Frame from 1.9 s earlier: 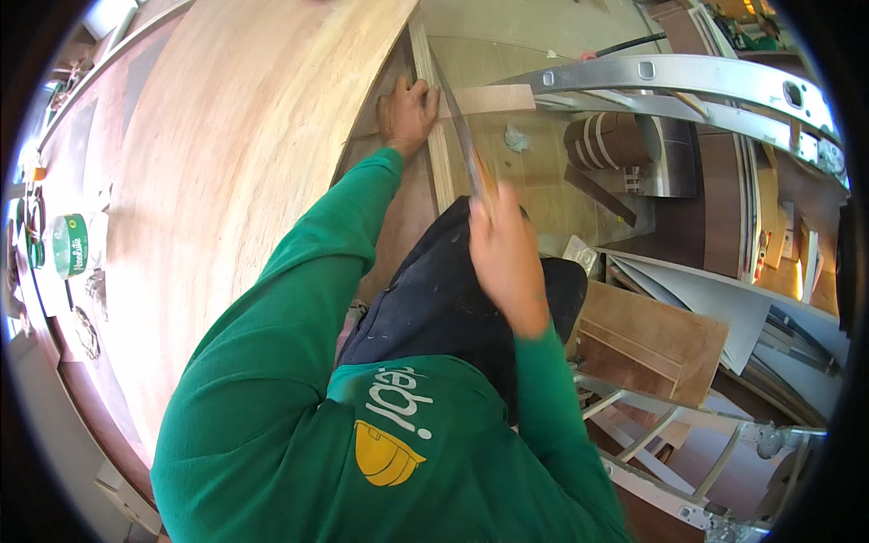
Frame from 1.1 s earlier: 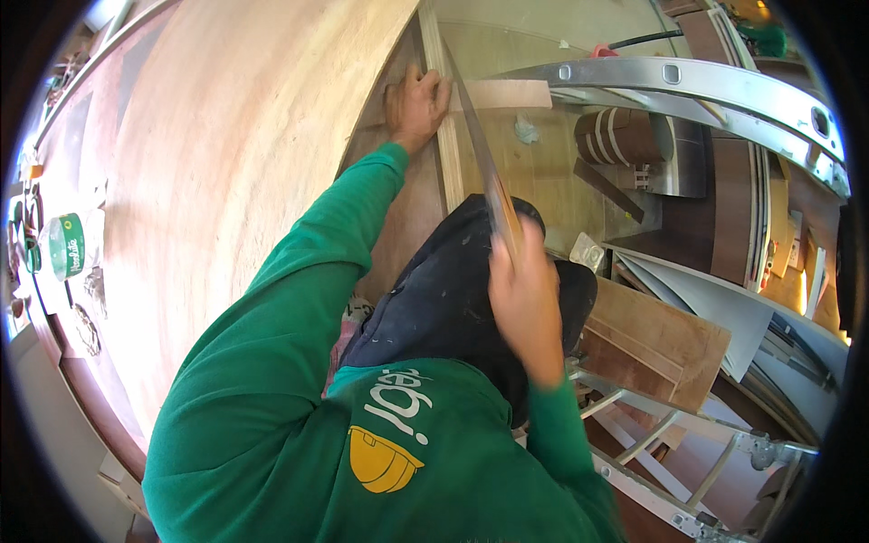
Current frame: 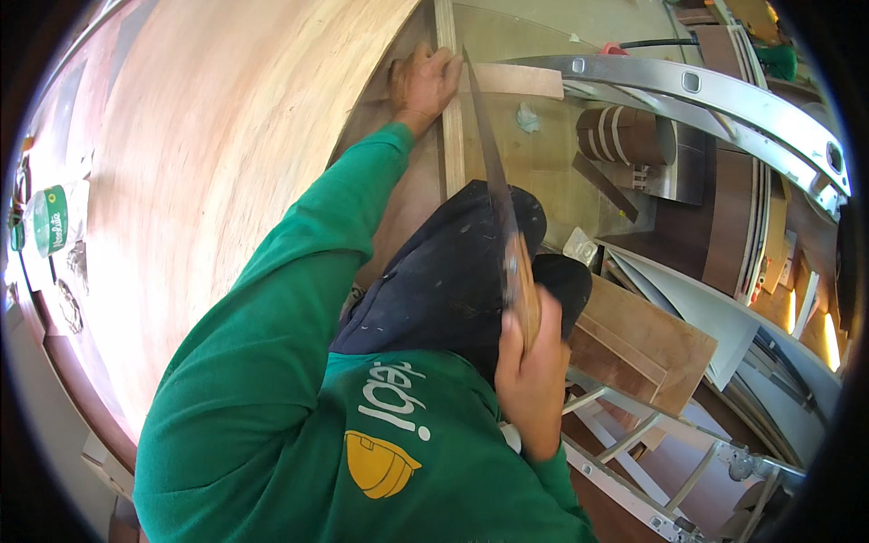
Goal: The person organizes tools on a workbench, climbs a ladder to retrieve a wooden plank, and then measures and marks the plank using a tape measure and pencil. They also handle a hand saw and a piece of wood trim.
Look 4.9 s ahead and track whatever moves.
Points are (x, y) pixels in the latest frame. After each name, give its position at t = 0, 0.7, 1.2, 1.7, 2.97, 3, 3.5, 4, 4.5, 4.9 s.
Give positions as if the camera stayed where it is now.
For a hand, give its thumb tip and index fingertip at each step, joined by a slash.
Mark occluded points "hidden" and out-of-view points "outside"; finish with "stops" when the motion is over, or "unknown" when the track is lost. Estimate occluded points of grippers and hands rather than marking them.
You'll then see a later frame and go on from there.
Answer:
hand saw with wooden handle: (504, 210) (491, 132) (581, 209) (518, 52) (317, 80) stops
short plywood strip: (517, 80) (519, 77) (509, 71) (408, 176) (520, 239) (526, 245) (569, 204) (561, 224) (577, 183) (491, 346)
short plywood strip: (445, 83) (382, 85) (436, 70) (316, 212) (177, 225) (202, 220) (223, 193) (227, 211) (280, 331) (402, 341)
left hand: (465, 61)/(449, 65) (467, 57)/(452, 61) (469, 64)/(450, 58) (334, 188)/(317, 198) (151, 186)/(167, 215) (180, 181)/(189, 209) (237, 218)/(195, 202) (234, 242)/(201, 228) (293, 313)/(291, 302) (451, 322)/(471, 288)
right hand: (512, 295)/(529, 265) (502, 203)/(519, 188) (571, 346)/(591, 309) (527, 193)/(570, 122) (500, 249)/(532, 207) (509, 251)/(536, 208) (586, 209)/(577, 192) (568, 201)/(547, 210) (560, 169)/(553, 170) (479, 311)/(481, 309)

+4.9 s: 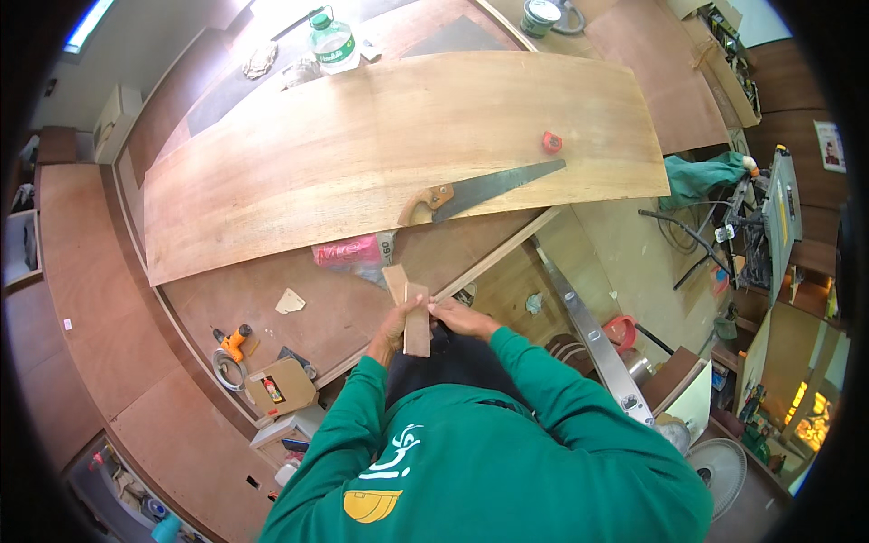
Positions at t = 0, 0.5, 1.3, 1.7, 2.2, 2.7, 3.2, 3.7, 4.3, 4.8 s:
red tape measure: (551, 141) (549, 147) (457, 310) (433, 344) (373, 357) (231, 376) (207, 363) (196, 340) (135, 281) hidden
short plywood strip: (417, 323) (361, 428) (358, 431) (365, 441) (382, 423) (297, 425) (96, 387) (130, 404) (179, 422) (141, 400)
short plywood strip: (398, 288) (334, 422) (342, 431) (353, 445) (369, 428) (288, 423) (95, 393) (128, 404) (175, 416) (137, 392)
left hand: (419, 298)/(432, 302) (352, 414)/(356, 414) (350, 422)/(351, 425) (351, 435)/(356, 432) (368, 419)/(371, 419) (292, 417)/(286, 422) (103, 405)/(86, 387) (249, 484)/(271, 497) (170, 413)/(187, 416) (138, 391)/(143, 389)
right hand: (429, 305)/(426, 313) (536, 154)/(543, 139) (453, 286)/(449, 294) (421, 325)/(422, 328) (358, 343)/(368, 343) (249, 372)/(216, 345) (224, 365)/(209, 352) (206, 346)/(204, 334) (142, 274)/(149, 271) (165, 237)/(179, 237)

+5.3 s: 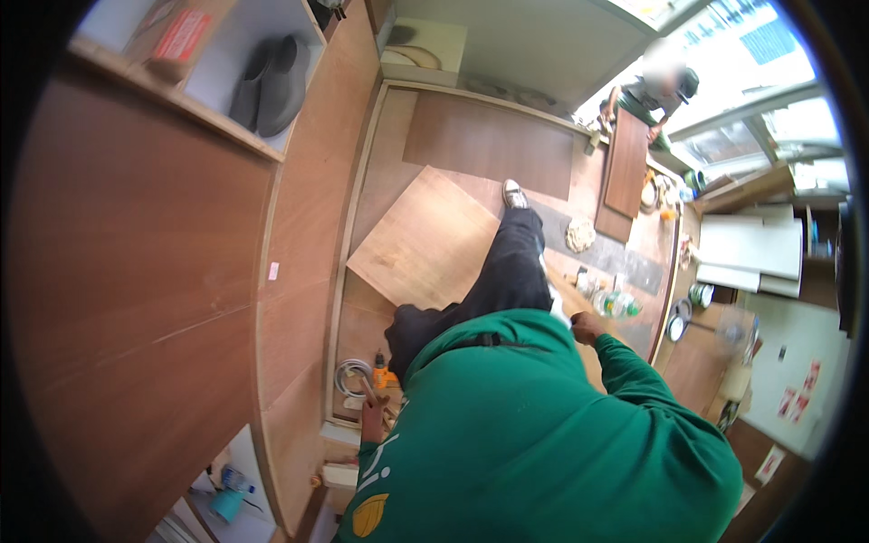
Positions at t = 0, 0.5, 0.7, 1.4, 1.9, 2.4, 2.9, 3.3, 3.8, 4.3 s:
red tape measure: hidden hidden hidden hidden hidden hidden hidden (492, 33) (454, 74) (424, 101)
short plywood strip: (348, 365) (399, 296) (423, 262) (501, 251) (458, 179) (445, 90) (477, 60) (482, 71) (438, 99) (405, 110)
short plywood strip: (344, 355) (393, 287) (417, 255) (480, 249) (417, 192) (403, 107) (474, 86) (478, 109) (426, 130) (398, 133)
left hand: (387, 399)/(378, 400) (426, 360)/(415, 375) (443, 258)/(431, 275) (491, 235)/(505, 248) (431, 168)/(432, 190) (417, 84)/(413, 109) (456, 77)/(453, 86) (486, 92)/(473, 103) (434, 115)/(431, 126) (403, 122)/(400, 134)
right hand: (570, 326)/(572, 325) (627, 166)/(622, 169) (618, 180)/(614, 183) (587, 88)/(590, 92) (512, 50)/(515, 53) (464, 54)/(463, 54) (489, 41)/(488, 44) (479, 45)/(482, 49) (442, 80)/(443, 85) (409, 99)/(412, 103)

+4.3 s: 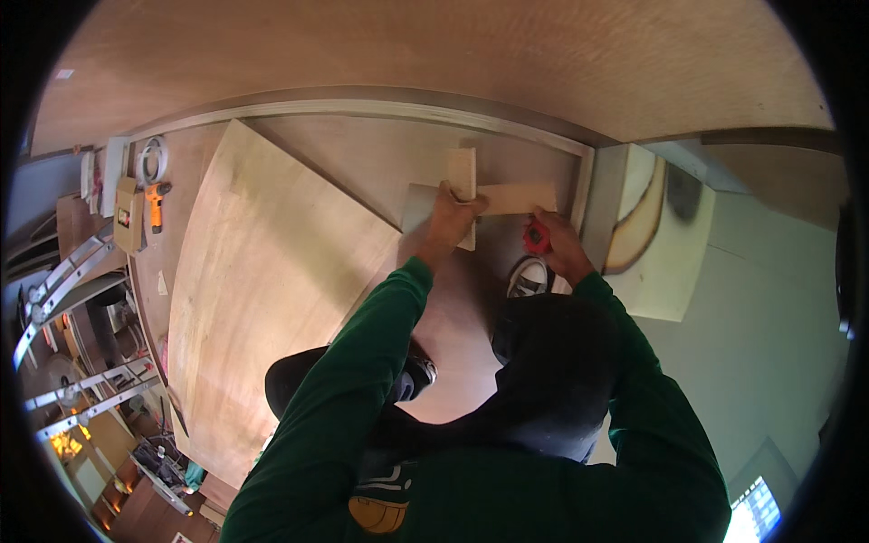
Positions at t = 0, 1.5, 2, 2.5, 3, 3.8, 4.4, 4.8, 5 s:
red tape measure: (536, 238) (553, 172) (550, 174) (546, 177) (547, 181) (545, 177) (545, 174) (528, 204) (518, 177)
short plywood strip: (517, 198) (554, 143) (556, 143) stops
short plywood strip: (463, 183) (416, 181) (422, 176) (450, 126) (387, 111) stops
left hand: (486, 194)/(465, 187) (424, 171)/(423, 171) (424, 185)/(423, 183) (440, 131)/(440, 132) (375, 116)/(380, 116) (382, 109)/(382, 113) (386, 109)/(392, 114) (491, 180)/(489, 173) (510, 175)/(512, 171)
right hand: (541, 208)/(534, 212) (565, 145)/(558, 150) (551, 161)/(545, 155) (555, 152)/(551, 154) (555, 155)/(551, 156) (554, 152)/(550, 155) (554, 150)/(550, 154) (525, 184)/(521, 184) (511, 189)/(514, 172)

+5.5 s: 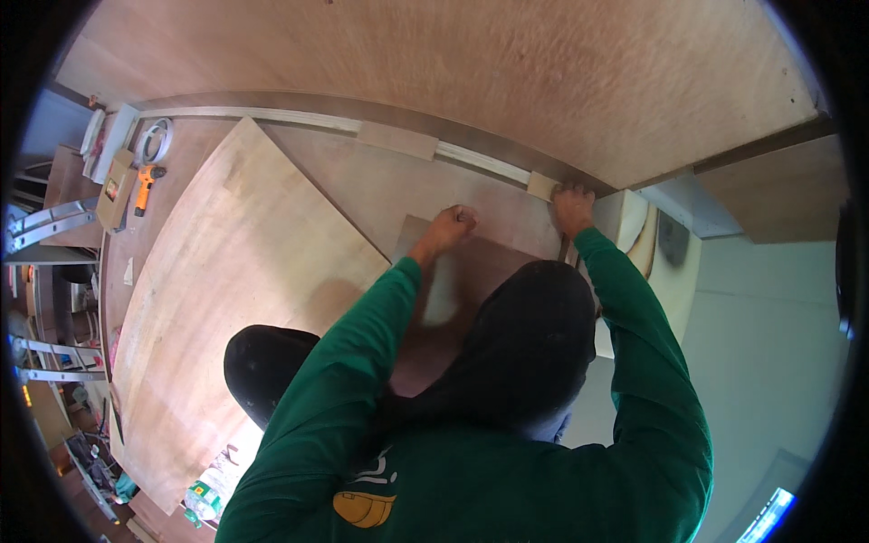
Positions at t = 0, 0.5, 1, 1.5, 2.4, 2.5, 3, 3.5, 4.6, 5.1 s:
red tape measure: hidden hidden hidden (567, 264) (667, 283) (708, 258) hidden hidden hidden (603, 203)
short plywood strip: (549, 189) (551, 227) (558, 196) stops
short plywood strip: (398, 140) (398, 140) (398, 140) (398, 140) (398, 140) (398, 140) (398, 140) (393, 141) (383, 149) (383, 149)
left hand: (479, 220)/(477, 215) (532, 225)/(527, 222) (540, 188)/(537, 197) (548, 216)/(541, 223) (321, 97)/(320, 94) (272, 123)/(273, 120) (380, 159)/(378, 158) (383, 135)/(371, 131) (404, 1)/outside (280, 128)/(283, 129)
right hand: (562, 208)/(564, 194) (573, 225)/(578, 213) (575, 272)/(573, 268) (567, 263)/(568, 257) (670, 276)/(673, 275) (720, 241)/(719, 241) unknown

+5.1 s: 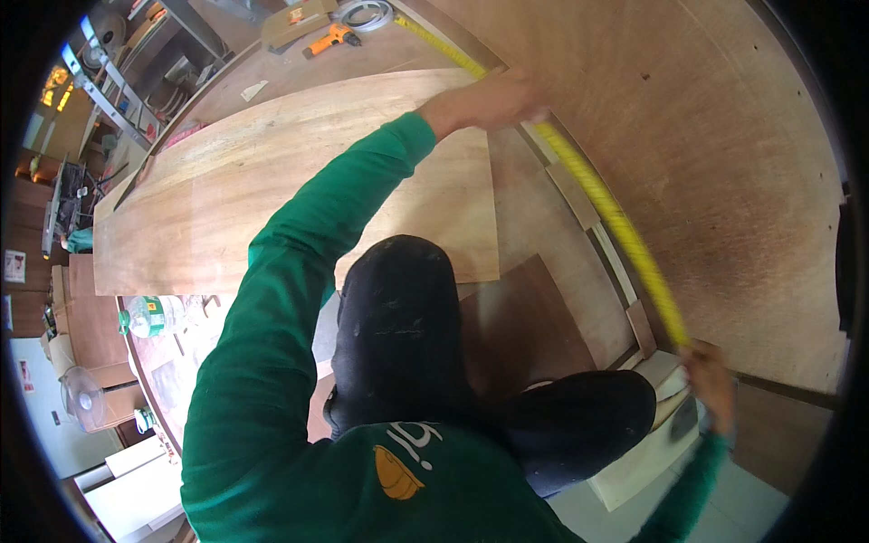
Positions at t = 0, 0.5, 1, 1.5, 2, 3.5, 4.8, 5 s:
red tape measure: (694, 356) (511, 386) (510, 347) (462, 351) (450, 345) (617, 349) (538, 197) (537, 199)
left hand: (538, 118)/(538, 120) (477, 207)/(479, 207) (468, 206)/(476, 207) (449, 285)/(453, 276) (444, 297)/(441, 305) (609, 252)/(636, 261) (342, 73)/(324, 80) (342, 71)/(314, 83)
right hand: (690, 360)/(690, 362) (503, 366)/(499, 376) (499, 317)/(494, 336) (449, 331)/(448, 340) (446, 329)/(444, 341) (617, 318)/(612, 331) (517, 187)/(532, 167) (509, 193)/(528, 171)

